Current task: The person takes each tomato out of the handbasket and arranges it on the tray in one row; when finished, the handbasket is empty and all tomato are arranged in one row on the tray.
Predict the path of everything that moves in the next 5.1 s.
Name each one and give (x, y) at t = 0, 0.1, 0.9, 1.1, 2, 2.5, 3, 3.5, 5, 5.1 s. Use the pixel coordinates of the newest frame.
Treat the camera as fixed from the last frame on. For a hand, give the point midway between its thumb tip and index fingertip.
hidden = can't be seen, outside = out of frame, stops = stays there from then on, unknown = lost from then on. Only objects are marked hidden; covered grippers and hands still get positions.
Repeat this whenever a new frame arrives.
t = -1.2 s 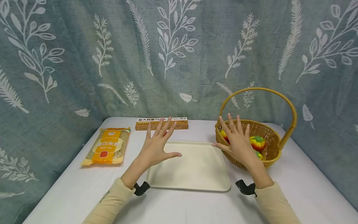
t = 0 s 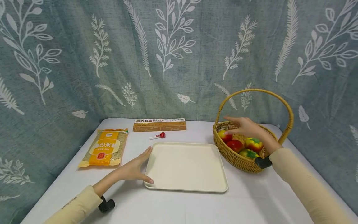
yellow-red tomato: (225, 136) (225, 136) (225, 136) (224, 136) (225, 133) (227, 129) (228, 127) (225, 127) (176, 147) (173, 149)
right hand: (226, 125) (227, 125) (227, 129) (226, 131) (228, 130) (230, 126) (233, 124) (230, 125) (182, 146) (179, 148)

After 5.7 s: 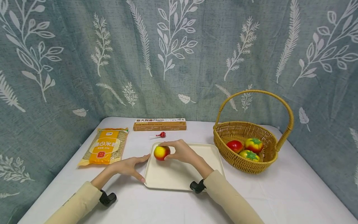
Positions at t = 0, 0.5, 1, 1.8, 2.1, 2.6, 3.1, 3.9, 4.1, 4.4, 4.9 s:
right hand: (167, 151) (166, 153) (170, 152) (168, 152) (168, 152) (173, 150) (185, 146) (221, 143) (228, 143) (238, 142) (245, 139)

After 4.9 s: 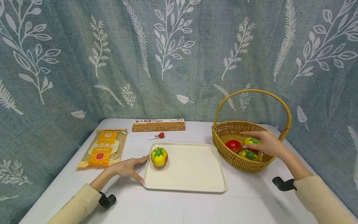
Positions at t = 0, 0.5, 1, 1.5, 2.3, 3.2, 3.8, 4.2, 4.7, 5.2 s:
yellow-red tomato: (233, 146) (233, 146) (233, 146) (232, 144) (232, 135) (232, 132) (221, 136) (209, 141) (199, 147) (186, 153)
right hand: (243, 139) (237, 141) (233, 143) (233, 142) (236, 132) (238, 131) (229, 134) (217, 139) (206, 145) (193, 150)

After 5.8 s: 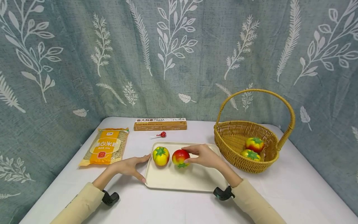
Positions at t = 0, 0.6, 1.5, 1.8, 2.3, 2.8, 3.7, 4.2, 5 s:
right hand: (187, 153) (186, 151) (186, 152) (187, 151) (188, 152) (186, 154) (184, 152) (185, 152) (202, 149)

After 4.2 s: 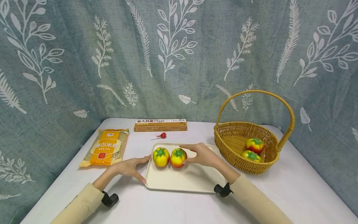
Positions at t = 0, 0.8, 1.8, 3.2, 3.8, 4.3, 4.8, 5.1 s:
yellow-red tomato: (251, 157) (251, 157) (251, 157) (250, 156) (251, 153) (251, 147) (243, 145) (235, 144)
right hand: (186, 153) (202, 150) (236, 147) (249, 155) (251, 152) (251, 145) (245, 142) (239, 141)

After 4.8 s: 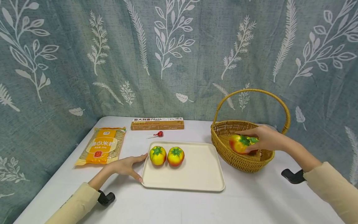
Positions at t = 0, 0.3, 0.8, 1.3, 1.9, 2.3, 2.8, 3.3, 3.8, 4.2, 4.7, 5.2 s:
yellow-red tomato: (239, 144) (232, 143) (220, 141) (213, 138) (200, 149) (196, 155) (194, 157) stops
right hand: (242, 141) (236, 139) (225, 138) (218, 135) (204, 145) (200, 150) (199, 152) (199, 153) (200, 153) (201, 152) (208, 147) (224, 137)

